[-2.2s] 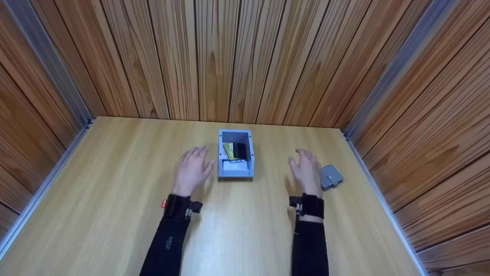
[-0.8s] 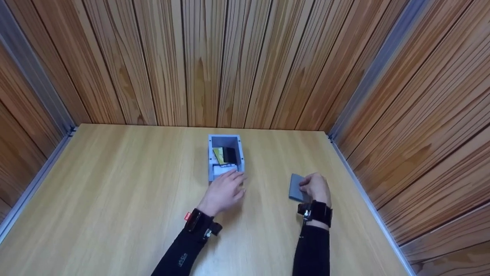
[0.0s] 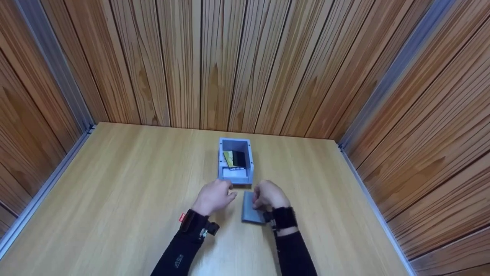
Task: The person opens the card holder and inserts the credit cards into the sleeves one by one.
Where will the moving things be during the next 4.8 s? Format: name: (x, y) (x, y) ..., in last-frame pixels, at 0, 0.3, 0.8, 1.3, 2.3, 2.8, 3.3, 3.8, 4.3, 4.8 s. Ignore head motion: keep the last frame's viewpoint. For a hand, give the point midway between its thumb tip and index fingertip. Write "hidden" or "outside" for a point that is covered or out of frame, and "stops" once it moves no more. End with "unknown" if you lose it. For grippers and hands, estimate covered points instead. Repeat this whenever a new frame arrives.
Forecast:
gray card holder: (254, 208) (232, 207) (227, 206) (226, 206) (226, 206) (226, 206) (234, 205) (235, 205) (228, 206) (222, 204)
left hand: (238, 193) (224, 200) (223, 203) (221, 204) (220, 204) (222, 203) (235, 203) (236, 204) (227, 197) (210, 201)
right hand: (258, 206) (235, 206) (237, 197) (236, 205) (234, 204) (249, 202) (251, 209) (251, 209) (252, 208) (258, 208)

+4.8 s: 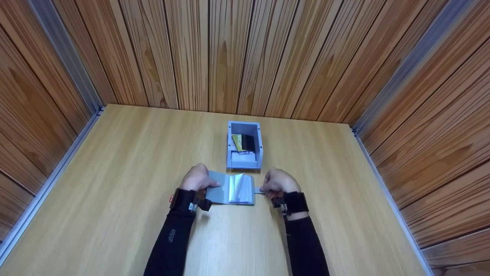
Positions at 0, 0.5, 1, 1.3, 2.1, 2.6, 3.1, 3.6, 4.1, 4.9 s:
black credit card with chip: (248, 143) (248, 143) (248, 143) (248, 143) (248, 143) (248, 143) (246, 138) (245, 133) (243, 127) (250, 158)
left hand: (218, 185) (217, 184) (217, 183) (218, 181) (224, 155) (236, 165) (239, 173) (243, 181) (240, 182) (217, 184)
right hand: (267, 193) (272, 193) (271, 193) (269, 188) (274, 164) (251, 140) (243, 141) (245, 138) (250, 133) (260, 159)

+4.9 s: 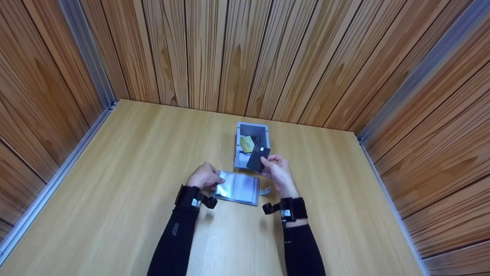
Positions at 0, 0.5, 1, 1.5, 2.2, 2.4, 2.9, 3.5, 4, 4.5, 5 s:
black credit card with chip: (258, 159) (251, 175) (247, 180) (240, 185) (244, 188) (246, 187) (246, 185) (263, 178) (263, 175) stops
left hand: (225, 183) (228, 184) (227, 184) (227, 184) (228, 185) (227, 184) (227, 184) (251, 187) (247, 187) (243, 185) (229, 185)
right hand: (268, 160) (260, 174) (256, 181) (249, 187) (253, 188) (255, 187) (253, 183) (269, 178) (270, 176) (272, 176) (270, 173)

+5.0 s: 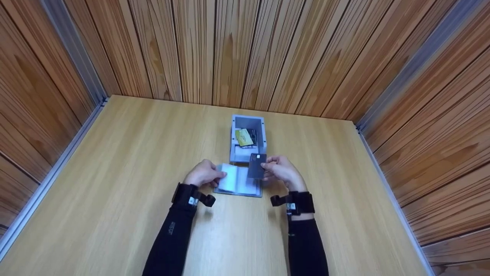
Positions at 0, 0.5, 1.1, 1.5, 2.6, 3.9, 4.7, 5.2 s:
black credit card with chip: (257, 166) (246, 172) (239, 179) (232, 180) (229, 179) stops
left hand: (226, 179) (226, 182) (226, 179) (226, 177) (226, 178) (227, 157) (230, 165) (231, 155)
right hand: (266, 166) (256, 172) (248, 181) (244, 180) (241, 180) (263, 141) (247, 137) (253, 133)

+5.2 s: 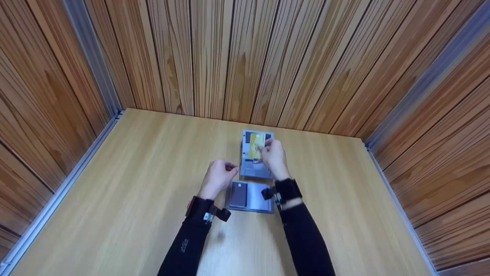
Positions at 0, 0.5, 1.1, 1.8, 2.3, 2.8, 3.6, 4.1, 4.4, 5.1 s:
yellow credit card: (256, 146) (250, 163) (240, 176) (240, 192) (240, 193) (240, 193) (242, 199) (247, 197) (252, 197) (259, 198)
left hand: (242, 169) (247, 161) (240, 174) (240, 190) (240, 191) (239, 192) (242, 195) (246, 195) (248, 197) (253, 200)
right hand: (264, 148) (259, 165) (268, 180) (264, 194) (263, 186) (263, 192) (266, 196) (268, 197) stops

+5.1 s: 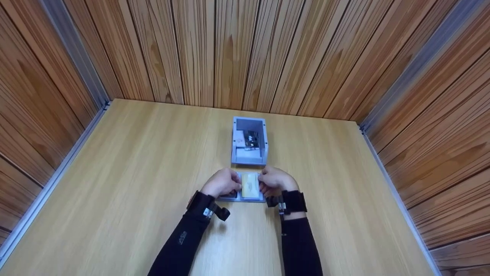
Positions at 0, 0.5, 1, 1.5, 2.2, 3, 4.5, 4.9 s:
yellow credit card: (250, 186) (250, 186) (250, 187) (253, 183) (253, 184) (252, 185) (232, 184) (231, 185)
black printed credit card: (251, 139) (251, 139) (251, 139) (251, 139) (254, 135) (259, 131) (259, 163) (253, 177)
left hand: (244, 187) (244, 188) (247, 185) (256, 185) (250, 182) (253, 184) (232, 180) (230, 181)
right hand: (262, 182) (262, 183) (272, 172) (256, 137) (248, 137) (266, 133) (268, 162) (264, 174)

